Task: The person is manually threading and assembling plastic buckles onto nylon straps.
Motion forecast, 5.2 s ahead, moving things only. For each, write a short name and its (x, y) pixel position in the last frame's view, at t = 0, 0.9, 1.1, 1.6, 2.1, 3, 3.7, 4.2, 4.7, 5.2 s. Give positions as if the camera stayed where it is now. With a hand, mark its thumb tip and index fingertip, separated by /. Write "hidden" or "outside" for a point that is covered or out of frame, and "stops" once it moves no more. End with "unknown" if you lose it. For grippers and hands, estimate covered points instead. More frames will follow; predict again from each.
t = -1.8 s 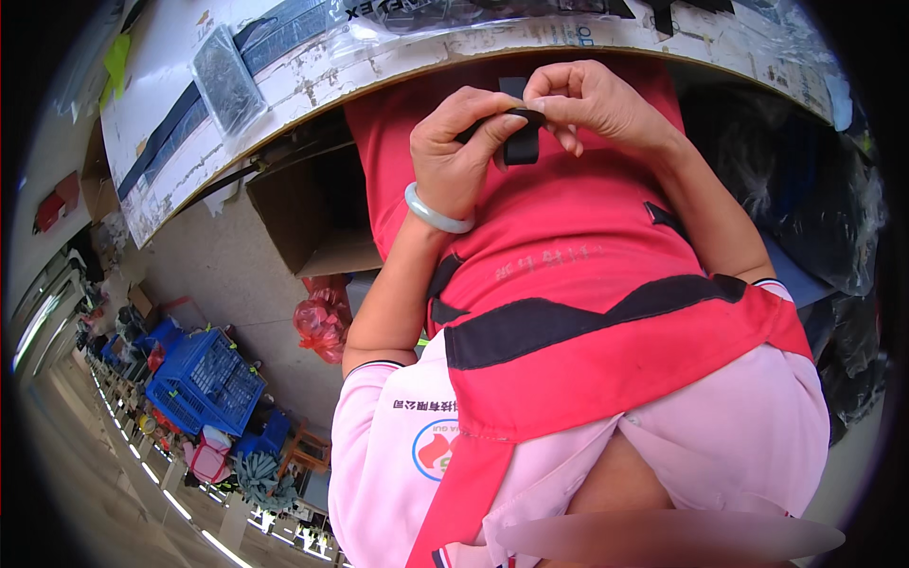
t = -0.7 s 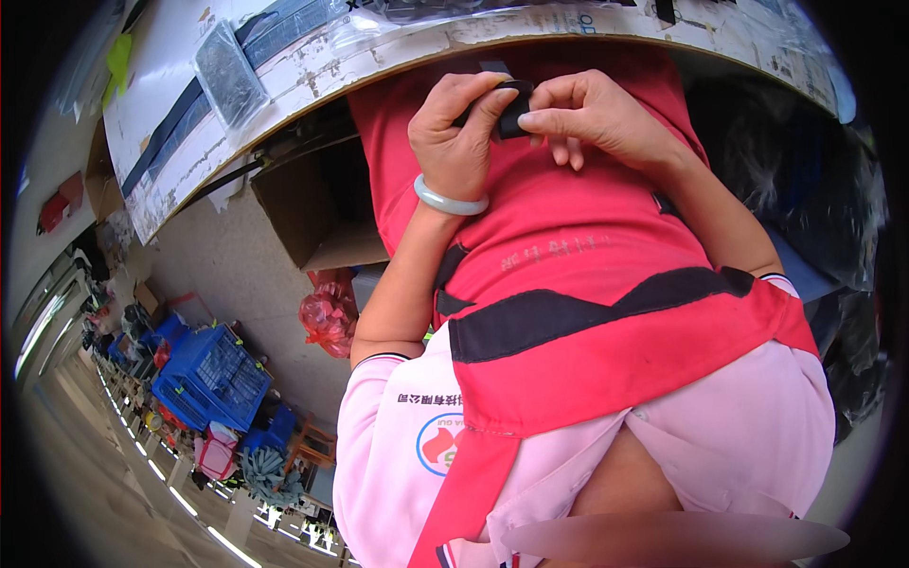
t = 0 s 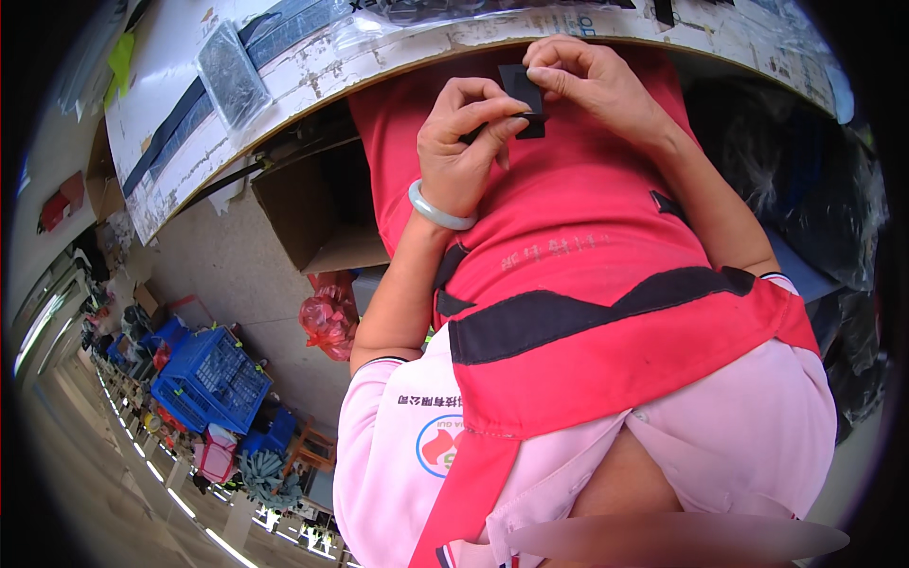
black plastic buckle: (530, 118) (541, 136) (542, 140) hidden hidden hidden hidden hidden hidden hidden
black plastic buckle: hidden hidden hidden (474, 135) (511, 107) (511, 72) (516, 53) (519, 59) (517, 66) (536, 98)
black nylon strap: hidden hidden hidden hidden hidden hidden (581, 95) (555, 96) (533, 93) (536, 105)
left hand: (518, 122)/(523, 109) (524, 139)/(533, 128) (524, 143)/(533, 132) (495, 124)/(494, 99) (502, 128)/(503, 87) (503, 78)/(515, 82) (513, 73)/(504, 58) (510, 71)/(525, 70) (511, 80)/(506, 65) (523, 109)/(530, 96)
right hand: (537, 73)/(527, 74) (542, 85)/(532, 84) (539, 82)/(538, 80) (414, 103)/(388, 78) (519, 91)/(510, 102) outside (548, 55)/(547, 71) (543, 71)/(534, 59) (540, 90)/(551, 105) (546, 70)/(542, 70)

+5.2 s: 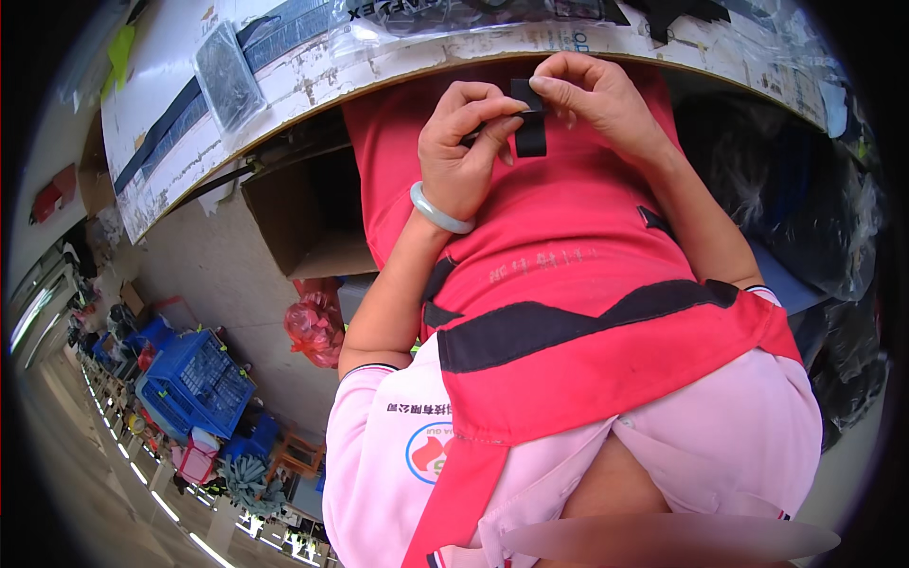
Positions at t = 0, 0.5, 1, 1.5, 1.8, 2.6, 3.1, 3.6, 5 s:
black nylon strap: (528, 119) (534, 85) hidden hidden hidden hidden hidden hidden hidden
black plastic buckle: hidden hidden (472, 134) (509, 125) (518, 128) (507, 85) (525, 88) (508, 80) (490, 158)
black nylon strap: hidden hidden hidden hidden hidden (574, 143) (558, 120) (530, 107) (491, 121)
left hand: (515, 123)/(522, 110) (504, 127)/(512, 117) (423, 97)/(481, 87) (502, 123)/(517, 115) (512, 123)/(524, 122) (503, 94)/(510, 86) (519, 108)/(514, 84) (499, 89)/(505, 81) (482, 164)/(479, 145)
right hand: (540, 84)/(536, 84) (548, 60)/(539, 60) (482, 145)/(466, 119) (553, 100)/(546, 83) (675, 17)/outside (547, 107)/(545, 121) (540, 78)/(525, 74) (544, 108)/(553, 122) (499, 95)/(493, 93)

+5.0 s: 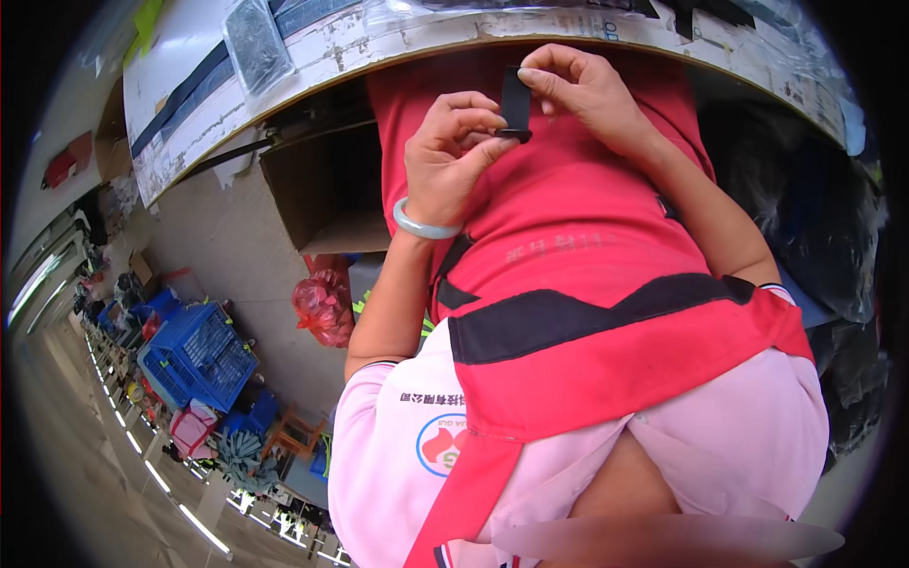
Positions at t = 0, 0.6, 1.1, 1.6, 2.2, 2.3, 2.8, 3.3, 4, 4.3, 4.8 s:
handful of black plastic buckles: hidden hidden hidden hidden hidden hidden (532, 74) (522, 138) (524, 144) (518, 139) (514, 135)
black plastic buckle: hidden hidden hidden hidden hidden hidden hidden hidden hidden (558, 90) (528, 84)
left hand: (505, 141)/(503, 122) (511, 144)/(512, 127) (330, 198)/(310, 177) outside outside outside (529, 19)/(559, 33) (518, 89)/(552, 102) (529, 93)/(555, 107) (540, 101)/(547, 85) (517, 85)/(531, 97)
right hand: (525, 75)/(519, 75) (538, 78)/(527, 71) (553, 74)/(548, 79) (536, 122)/(534, 121) (540, 116)/(536, 113) (539, 112)/(535, 112) (564, 33)/(557, 35) (552, 114)/(556, 107) (551, 114)/(542, 116) (573, 84)/(569, 99) (700, 18)/outside

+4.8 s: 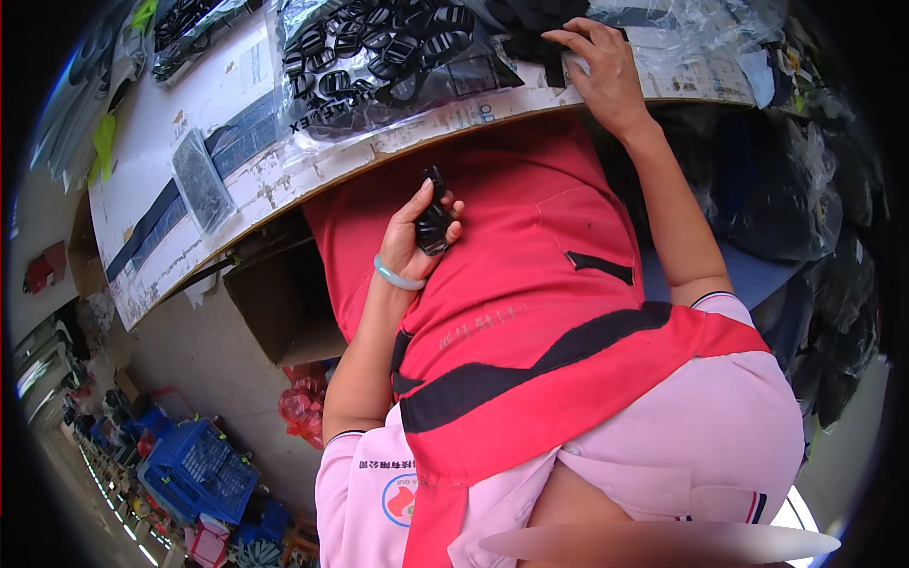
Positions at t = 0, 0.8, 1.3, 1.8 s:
handful of black plastic buckles: (432, 230) (413, 204) (424, 219) (410, 200)
black plastic buckle: (433, 180) (436, 159) (444, 167) (436, 166)
black nylon strap: hidden (499, 202) (484, 194) (462, 175)
left hand: (424, 183)/(439, 191) (438, 178)/(435, 165) (436, 181)/(438, 164) (437, 175)/(437, 172)
right hand: (569, 58)/(550, 37) (463, 168)/(463, 183) (461, 157)/(448, 158) (469, 168)/(468, 169)

